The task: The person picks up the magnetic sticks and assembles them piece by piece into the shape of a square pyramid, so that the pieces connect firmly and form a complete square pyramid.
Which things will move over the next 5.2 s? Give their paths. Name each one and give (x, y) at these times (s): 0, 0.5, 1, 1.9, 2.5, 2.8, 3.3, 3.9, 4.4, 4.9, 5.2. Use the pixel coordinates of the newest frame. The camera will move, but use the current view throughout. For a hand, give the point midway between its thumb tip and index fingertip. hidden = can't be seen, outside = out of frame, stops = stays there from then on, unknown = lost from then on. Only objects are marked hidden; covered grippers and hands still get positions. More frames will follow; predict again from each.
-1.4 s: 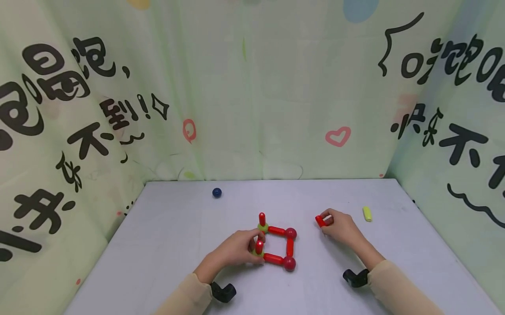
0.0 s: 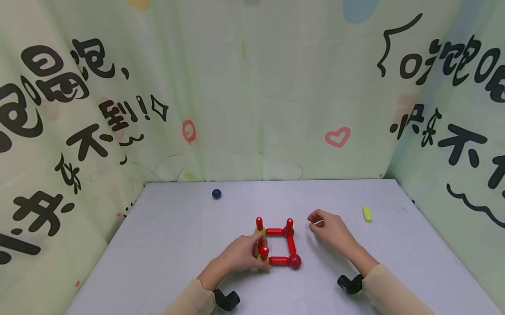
yellow-green magnetic stick: (367, 214) hidden hidden (315, 236) (296, 249) (297, 249) (292, 248) (286, 246) stops
left hand: (275, 255) (275, 256) (275, 256) (275, 255) (275, 255) (273, 254) (274, 252) (279, 247) (273, 238) (268, 223) (273, 226)
right hand: (315, 222) (354, 212) (363, 218) (318, 232) (299, 247) (300, 248) (295, 247) (289, 246) (295, 238) (297, 226) (293, 227)

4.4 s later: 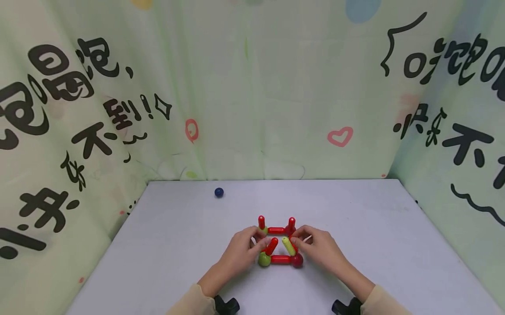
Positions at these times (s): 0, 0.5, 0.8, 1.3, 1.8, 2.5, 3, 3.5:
red magnetic stick: (291, 223) (292, 224) (290, 226) (285, 231) stops
red magnetic stick: (261, 222) (263, 222) (266, 225) (273, 230) stops
dark blue magnetic ball: (219, 192) (219, 192) (219, 192) (219, 192) (219, 192) (221, 195) (222, 196) (232, 207)
left hand: (275, 237) (270, 222) (275, 225) (279, 230) (267, 223) (233, 193) (230, 195) (241, 204)
right hand: (298, 237) (299, 225) (295, 226) (291, 230) (297, 230) (303, 249) stops

